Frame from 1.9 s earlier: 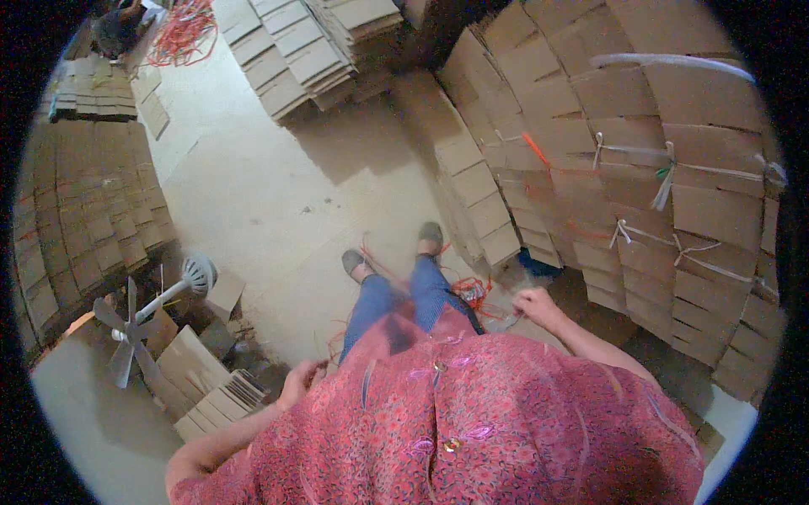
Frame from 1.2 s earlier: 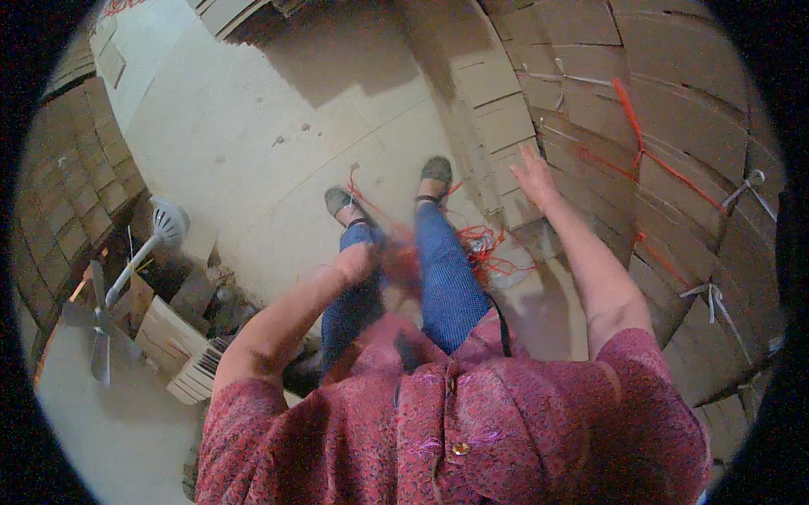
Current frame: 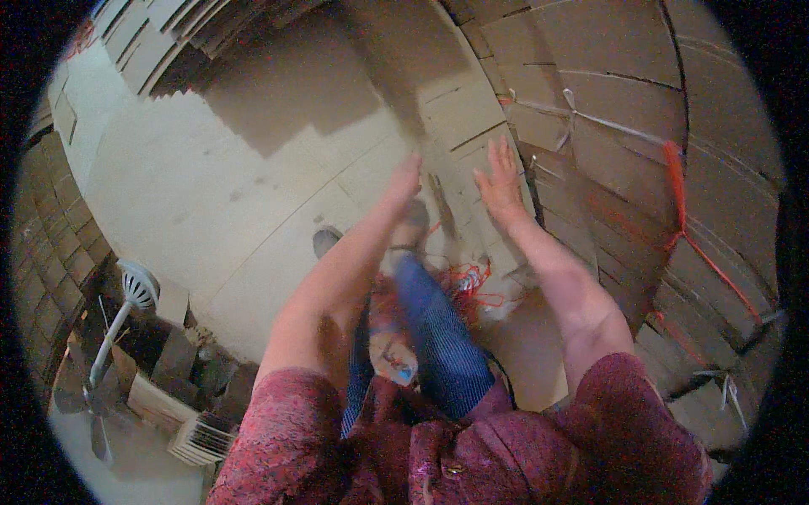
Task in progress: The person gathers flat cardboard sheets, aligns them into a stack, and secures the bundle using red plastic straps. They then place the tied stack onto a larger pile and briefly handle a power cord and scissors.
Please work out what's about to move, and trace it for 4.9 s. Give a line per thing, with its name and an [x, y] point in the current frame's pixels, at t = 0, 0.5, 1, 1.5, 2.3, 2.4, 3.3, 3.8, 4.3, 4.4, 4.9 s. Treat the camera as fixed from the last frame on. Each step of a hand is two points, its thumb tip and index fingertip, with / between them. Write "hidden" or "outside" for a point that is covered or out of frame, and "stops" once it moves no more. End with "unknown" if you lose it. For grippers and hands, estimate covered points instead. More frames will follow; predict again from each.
bundle of flat cardboard sheets: [458, 126] [456, 131] [455, 137] [445, 154] [128, 321] [138, 355] outside [238, 476] [232, 442] [231, 442] [235, 447]
left hand: [419, 154]/[415, 155] [418, 132]/[420, 138] [435, 137]/[427, 144] [451, 193]/[437, 193] [378, 417]/[335, 333] [382, 416]/[335, 334] outside [246, 466]/[254, 457] [246, 445]/[256, 440] [247, 445]/[256, 441] [244, 440]/[247, 430]
right hand: [477, 173]/[493, 142] [466, 169]/[486, 139] [477, 172]/[501, 135] [491, 236]/[515, 187] [536, 461]/[542, 446] [547, 454]/[544, 449] outside/[239, 502] [235, 461]/[235, 449] [233, 422]/[216, 405] [235, 423]/[216, 406] [242, 442]/[227, 426]

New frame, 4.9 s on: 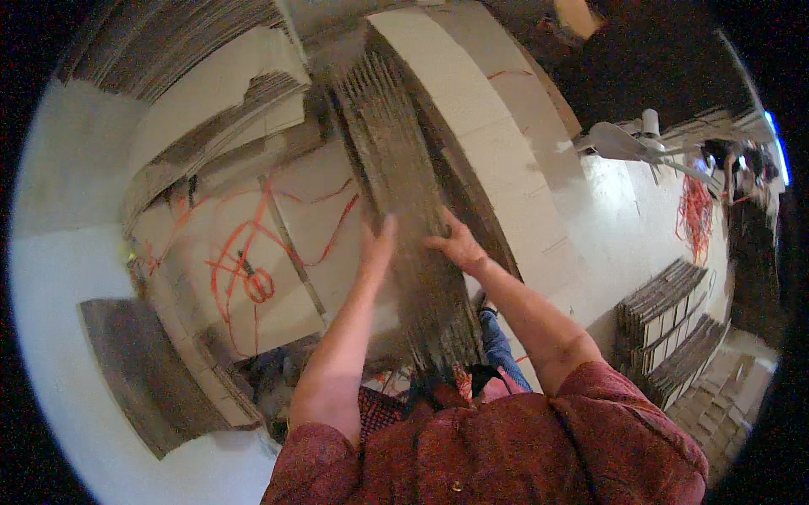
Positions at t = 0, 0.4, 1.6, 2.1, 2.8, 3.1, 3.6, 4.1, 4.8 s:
bundle of flat cardboard sheets: [407, 215] [373, 170] [474, 109] [477, 127] [496, 140] [501, 140] [438, 156] [467, 152] [479, 153]
thick stack of flat cardboard sheets: [487, 151] [487, 151] [487, 151] [429, 145] [456, 155] [464, 149] hidden hidden hidden
left hand: [389, 219]/[371, 211] [349, 228]/[332, 214] [446, 141]/[438, 139] [411, 155]/[410, 156] [435, 140]/[423, 152] [429, 148]/[425, 154] [371, 163]/[353, 183] [422, 159]/[402, 171] [424, 157]/[393, 156]
right hand: [424, 242]/[429, 210] [415, 281]/[448, 210] [515, 89]/[534, 63] [502, 110]/[527, 93] [558, 97]/[555, 94] [564, 108]/[560, 103] [496, 130]/[484, 136] [525, 152]/[517, 145] [522, 139]/[540, 130]

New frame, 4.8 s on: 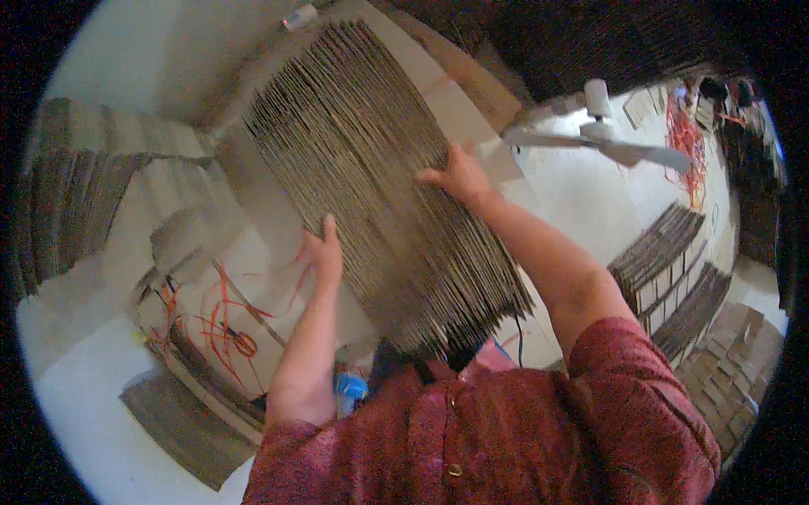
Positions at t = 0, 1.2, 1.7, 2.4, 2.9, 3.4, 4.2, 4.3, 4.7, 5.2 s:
bundle of flat cardboard sheets: [379, 196] [358, 203] [357, 193] [349, 197] [345, 198] stops
left hand: [327, 215]/[303, 218] [389, 205]/[370, 172] [411, 144]/[395, 111] [307, 187]/[276, 171] [247, 168]/[225, 156] [247, 170]/[229, 160] [253, 163]/[246, 140] [252, 164]/[248, 141] [259, 158]/[243, 142] [271, 146]/[255, 128]
right hand: [418, 172]/[447, 143] [404, 183]/[435, 161] [399, 191]/[437, 159] [397, 188]/[431, 168] stops

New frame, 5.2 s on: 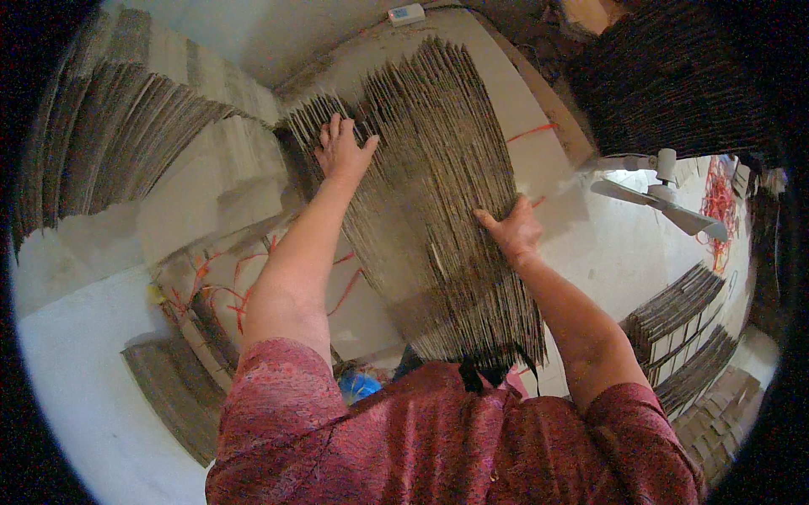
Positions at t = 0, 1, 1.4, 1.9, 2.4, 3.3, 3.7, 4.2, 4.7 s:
bundle of flat cardboard sheets: [427, 212] [424, 211] [425, 207] [424, 207] [426, 204] [427, 205] [428, 205] [425, 225] [408, 219]
thin stack of flat cardboard sheets: hidden hidden hidden hidden hidden hidden hidden [513, 187] [558, 168]
left hand: [365, 140]/[351, 118] [383, 137]/[376, 111] [395, 129]/[384, 102] [411, 125]/[388, 102] [414, 127]/[400, 101] [444, 123]/[413, 94] [434, 124]/[431, 95] [435, 131]/[420, 102] [436, 130]/[420, 101]
right hand: [481, 215]/[515, 202] [478, 214]/[514, 203] [479, 215]/[516, 203] [479, 215]/[514, 204] [479, 215]/[515, 204] [480, 214]/[516, 201] [481, 212]/[513, 203] [503, 215]/[534, 185] [552, 219]/[567, 186]

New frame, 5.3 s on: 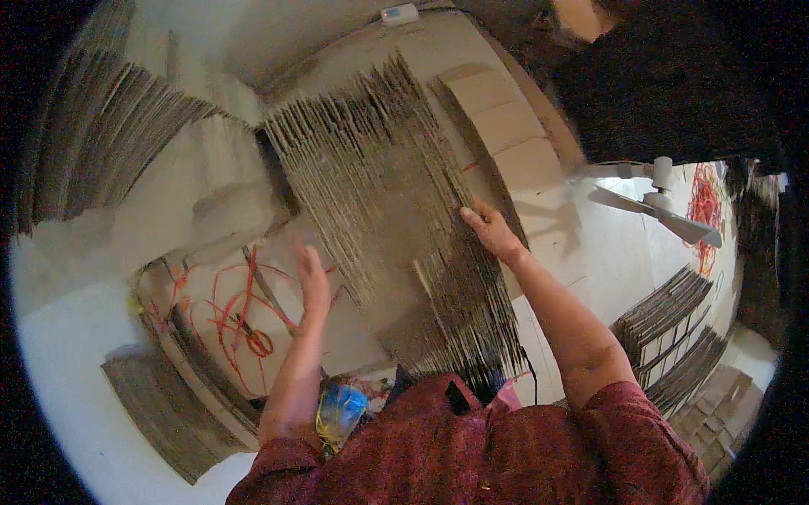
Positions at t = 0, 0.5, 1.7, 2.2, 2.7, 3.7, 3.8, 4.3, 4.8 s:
bundle of flat cardboard sheets: [398, 227] [404, 209] [468, 122] [486, 149] [661, 239] [426, 237] [427, 237] [407, 248] [397, 247]
left hand: [323, 244]/[313, 233] [353, 274]/[374, 257] [387, 321]/[379, 287] [394, 339]/[385, 300] [444, 425]/[419, 348] [376, 252]/[378, 246] [377, 251]/[376, 246] [373, 251]/[340, 228] [375, 228]/[357, 196]
right hand: [463, 212]/[468, 197] [505, 206]/[488, 195] [573, 288]/[572, 247] [576, 280]/[562, 244] [617, 281]/[621, 250] [467, 226]/[487, 215] [464, 228]/[485, 216] [442, 251]/[490, 209] [416, 268]/[461, 210]

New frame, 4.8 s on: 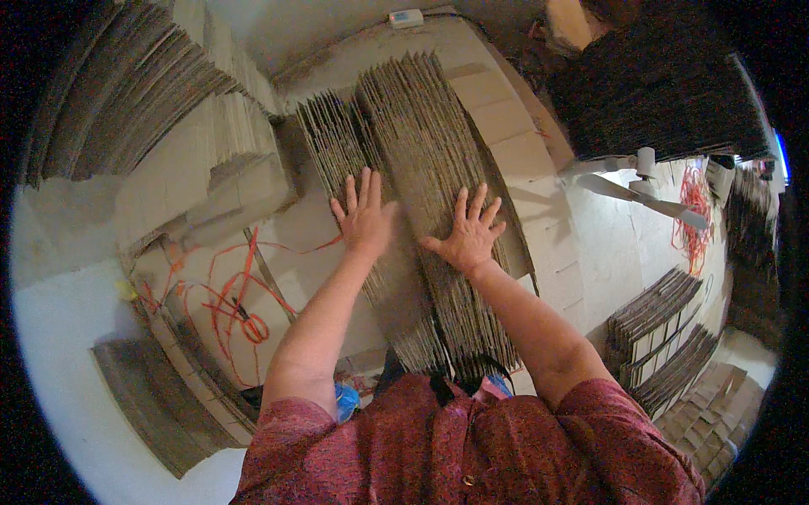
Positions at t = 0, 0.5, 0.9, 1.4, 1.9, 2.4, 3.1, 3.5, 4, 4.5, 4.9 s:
bundle of flat cardboard sheets: [411, 221] [413, 225] [413, 224] [418, 220] [420, 217] [421, 216] [433, 225] [423, 222] [410, 229] [408, 226] [406, 215]
left hand: [391, 204]/[375, 173] [378, 212]/[374, 192] [383, 217]/[379, 215] [413, 234]/[398, 234] [414, 226]/[399, 217] [415, 222]/[393, 197] [393, 235]/[375, 223] [380, 237]/[375, 233] [369, 231]/[355, 228] [418, 232]/[401, 199] [446, 198]/[449, 174]
right hand: [428, 241]/[469, 188] [436, 237]/[473, 188] [436, 238]/[471, 188] [435, 237]/[472, 188] [436, 236]/[475, 187] [431, 236]/[471, 188] [474, 206]/[482, 194] [466, 208]/[472, 193] [448, 201]/[460, 190] [436, 206]/[455, 188] [430, 208]/[447, 192]

